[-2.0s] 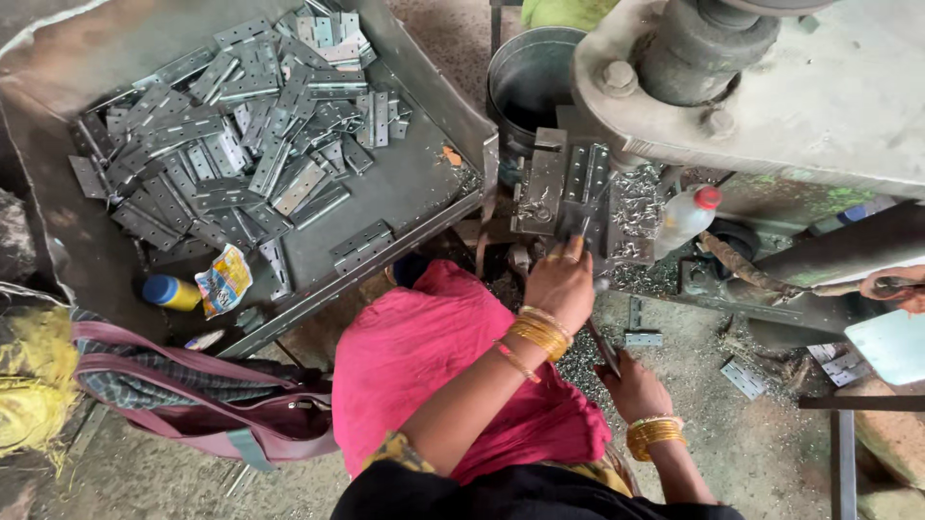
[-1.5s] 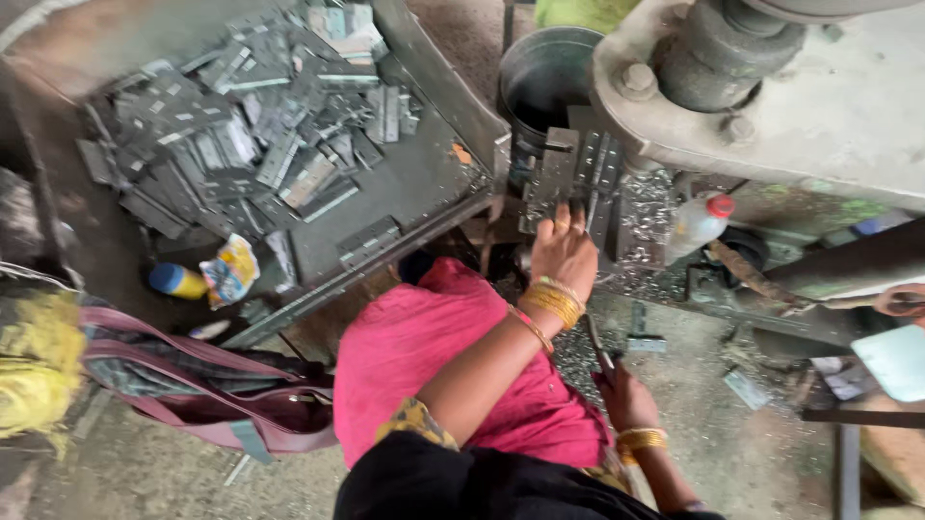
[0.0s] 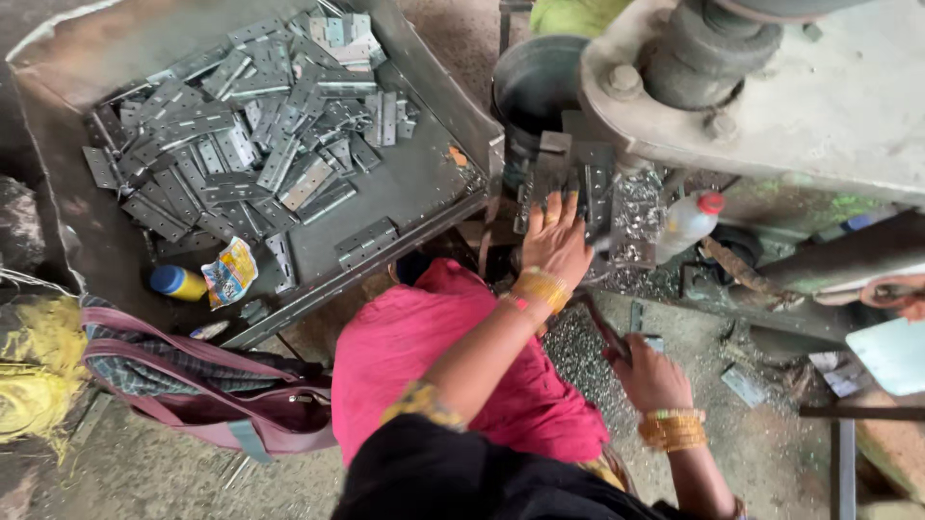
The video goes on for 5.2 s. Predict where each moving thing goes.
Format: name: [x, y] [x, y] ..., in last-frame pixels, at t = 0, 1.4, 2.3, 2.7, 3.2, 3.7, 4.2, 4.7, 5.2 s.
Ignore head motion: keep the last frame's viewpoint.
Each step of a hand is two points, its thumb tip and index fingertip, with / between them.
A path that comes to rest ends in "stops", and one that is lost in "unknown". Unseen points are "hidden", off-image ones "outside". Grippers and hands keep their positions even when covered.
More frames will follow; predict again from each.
bent metal lever handle: [603, 326] [598, 335] [591, 344] [584, 329] [582, 330] [583, 338] [612, 335] [594, 342] [593, 340]
steel hinge: [590, 199] [594, 200] [596, 188] [588, 174] [593, 175] [593, 175] [593, 175] [596, 155] [596, 143]
steel hinge: [367, 244] [367, 244] [367, 244] [367, 244] [358, 238] [542, 220] [594, 219] [587, 208] [592, 193]
left hand: [576, 249]/[566, 220] [583, 247]/[577, 236] [581, 223]/[572, 203] [553, 217]/[550, 194] [357, 242]/[342, 214] [533, 257]/[534, 250] [583, 249]/[580, 241] [584, 237]/[578, 217] [586, 225]/[583, 206]
right hand: [608, 355]/[627, 357] [601, 376]/[613, 371] [595, 370]/[611, 369] [591, 375]/[600, 372] [591, 380]/[601, 377] [588, 375]/[597, 369] [612, 363]/[630, 357] [600, 371]/[615, 369] [597, 378]/[607, 376]

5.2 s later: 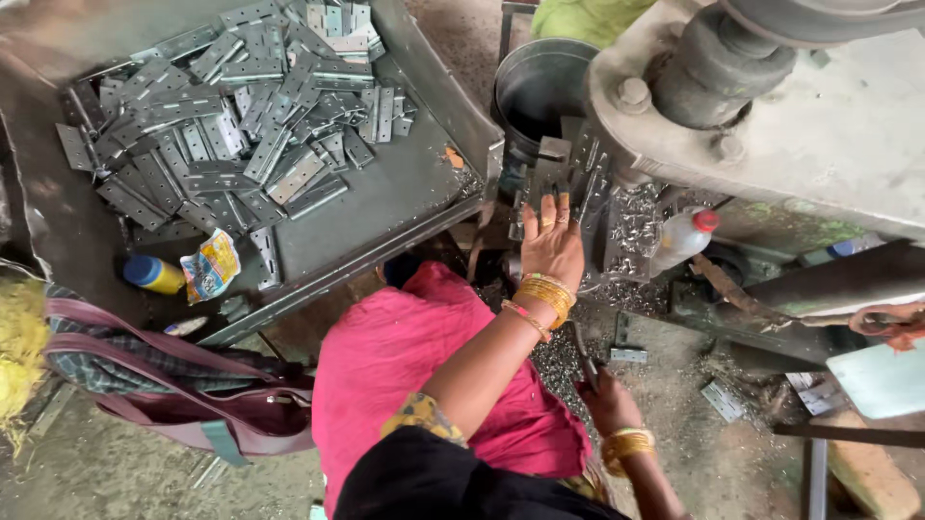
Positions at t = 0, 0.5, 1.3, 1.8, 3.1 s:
steel hinge: [587, 198] [595, 192] [589, 213] [583, 217] [587, 188]
left hand: [579, 231]/[577, 211] [579, 220]/[575, 205] [597, 247]/[594, 239] [571, 252]/[565, 245] [574, 241]/[567, 210]
right hand: [583, 382]/[592, 380] [589, 377]/[601, 375] [591, 368]/[611, 370] [590, 365]/[610, 363] [584, 370]/[600, 366]

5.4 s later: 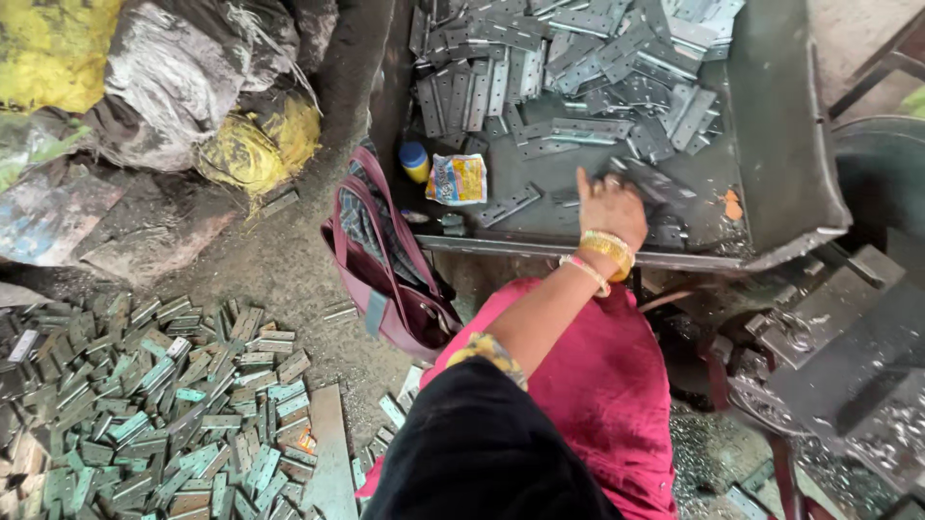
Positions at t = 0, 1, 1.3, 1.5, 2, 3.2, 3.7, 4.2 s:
bent metal lever handle: [785, 477] [785, 477] [785, 477] [815, 485] [737, 467] [740, 472] [753, 465] [774, 481]
steel hinge: hidden [763, 381] [895, 405] [900, 384] [897, 364] outside outside outside
left hand: [617, 199]/[608, 189] [716, 357]/[747, 313] [818, 395]/[848, 393] [834, 419]/[847, 399] [861, 391]/[865, 366] [874, 367]/[881, 348] [881, 367]/[883, 349] [903, 405]/[913, 391]

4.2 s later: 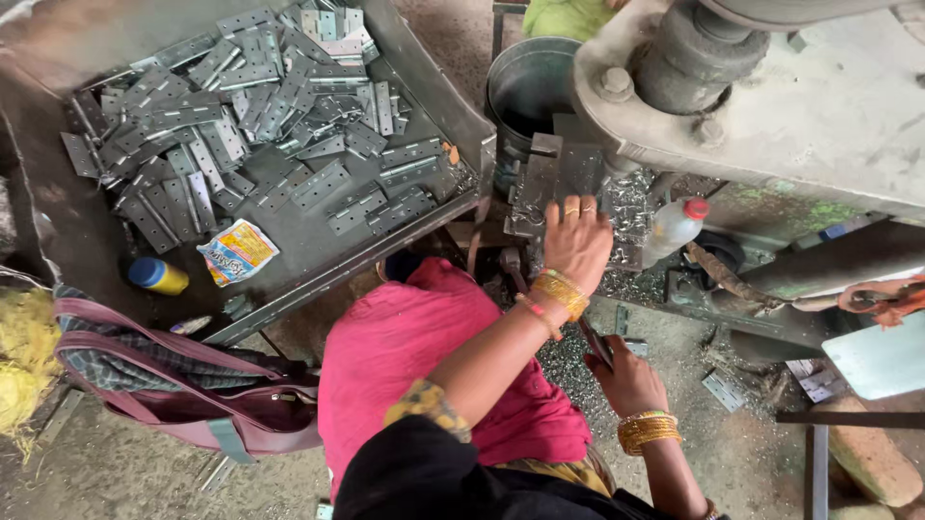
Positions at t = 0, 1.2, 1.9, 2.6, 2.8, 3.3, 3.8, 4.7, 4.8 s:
bent metal lever handle: [590, 335] [564, 345] [564, 345] [557, 332] [575, 336] [561, 332] [576, 346] [573, 343] [580, 344]
steel hinge: [581, 205] [568, 205] [571, 183] [570, 182] [570, 182] [570, 182] [570, 182] [578, 158] [580, 160]
steel hinge: [399, 211] [399, 211] [399, 211] [398, 203] [403, 207] [383, 188] [567, 234] [568, 207] [572, 207]
left hand: [587, 239]/[587, 227] [556, 241]/[554, 225] [566, 224]/[562, 207] [387, 213]/[388, 189] [381, 220]/[380, 187] [368, 205]/[357, 192] [564, 280]/[564, 255] [563, 236]/[561, 216] [560, 238]/[561, 219]
right hand: [588, 357]/[602, 347] [572, 375]/[584, 372] [576, 372]/[588, 367] [573, 382]/[583, 379] [586, 387]/[595, 377] [571, 380]/[583, 377] [575, 375]/[596, 362] [575, 376]/[591, 374] [577, 378]/[594, 378]

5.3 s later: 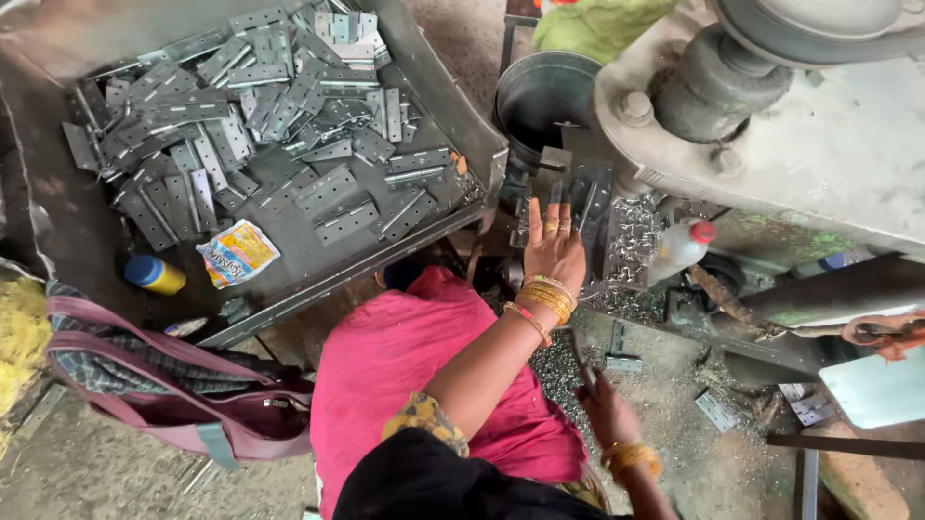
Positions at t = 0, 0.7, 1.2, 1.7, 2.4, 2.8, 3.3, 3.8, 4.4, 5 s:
steel hinge: [584, 205] [584, 220] [580, 237] [578, 237] [582, 223] [588, 212] [585, 203] [585, 203] [585, 203] [590, 188]
steel hinge: [406, 214] [406, 214] [406, 214] [406, 214] [406, 214] [406, 214] [406, 214] [406, 211] [576, 256] [580, 239]
left hand: [569, 249]/[563, 232] [560, 272]/[559, 248] [587, 272]/[582, 269] [567, 262]/[568, 249] [565, 258]/[564, 244] [563, 258]/[561, 244] [458, 236]/[452, 218] [391, 223]/[386, 206] [572, 282]/[567, 265] [575, 272]/[567, 256]

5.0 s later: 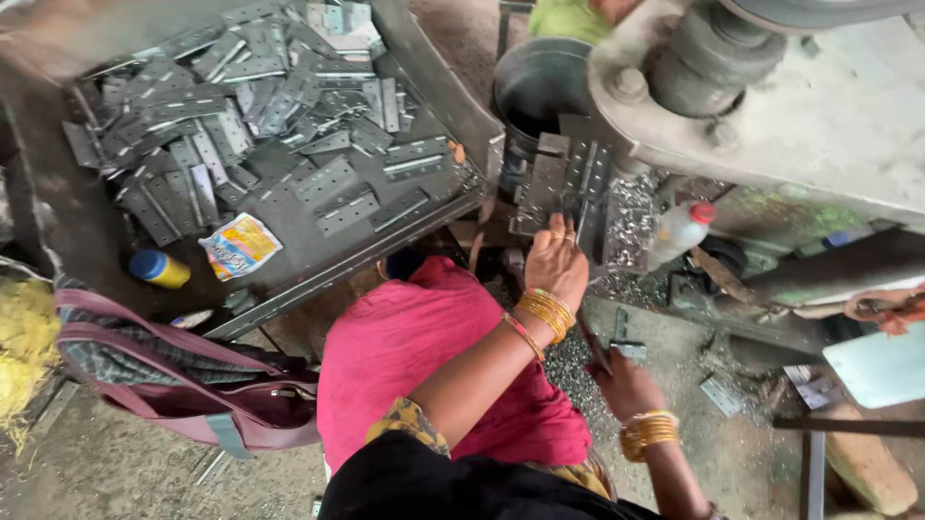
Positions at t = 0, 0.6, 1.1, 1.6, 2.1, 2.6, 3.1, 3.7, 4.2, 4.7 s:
bent metal lever handle: [593, 339] [582, 343] [578, 340] [584, 339] [591, 334] [582, 341] [581, 340] [593, 329] [572, 335] [569, 327]
steel hinge: [578, 221] [584, 206] [581, 188] [580, 208] [577, 216] [582, 219] [584, 205] [592, 176] [575, 184] [575, 184]
steel hinge: [400, 209] [400, 209] [400, 209] [400, 209] [400, 209] [400, 209] [400, 209] [400, 209] [379, 215] [400, 192]
left hand: [573, 254]/[566, 238] [576, 238]/[572, 227] [570, 226]/[569, 215] [562, 259]/[558, 240] [581, 244]/[574, 244] [570, 250]/[566, 243] [570, 239]/[568, 227] [556, 264]/[560, 230] [433, 217]/[426, 198] [410, 213]/[410, 192]
right hand: [588, 364]/[603, 364] [587, 364]/[599, 361] [584, 373]/[596, 370] [594, 368]/[606, 360] [603, 360]/[610, 340] [579, 371]/[602, 359] [576, 380]/[594, 366] [584, 380]/[604, 369] [573, 389]/[587, 383] [568, 367]/[587, 346]

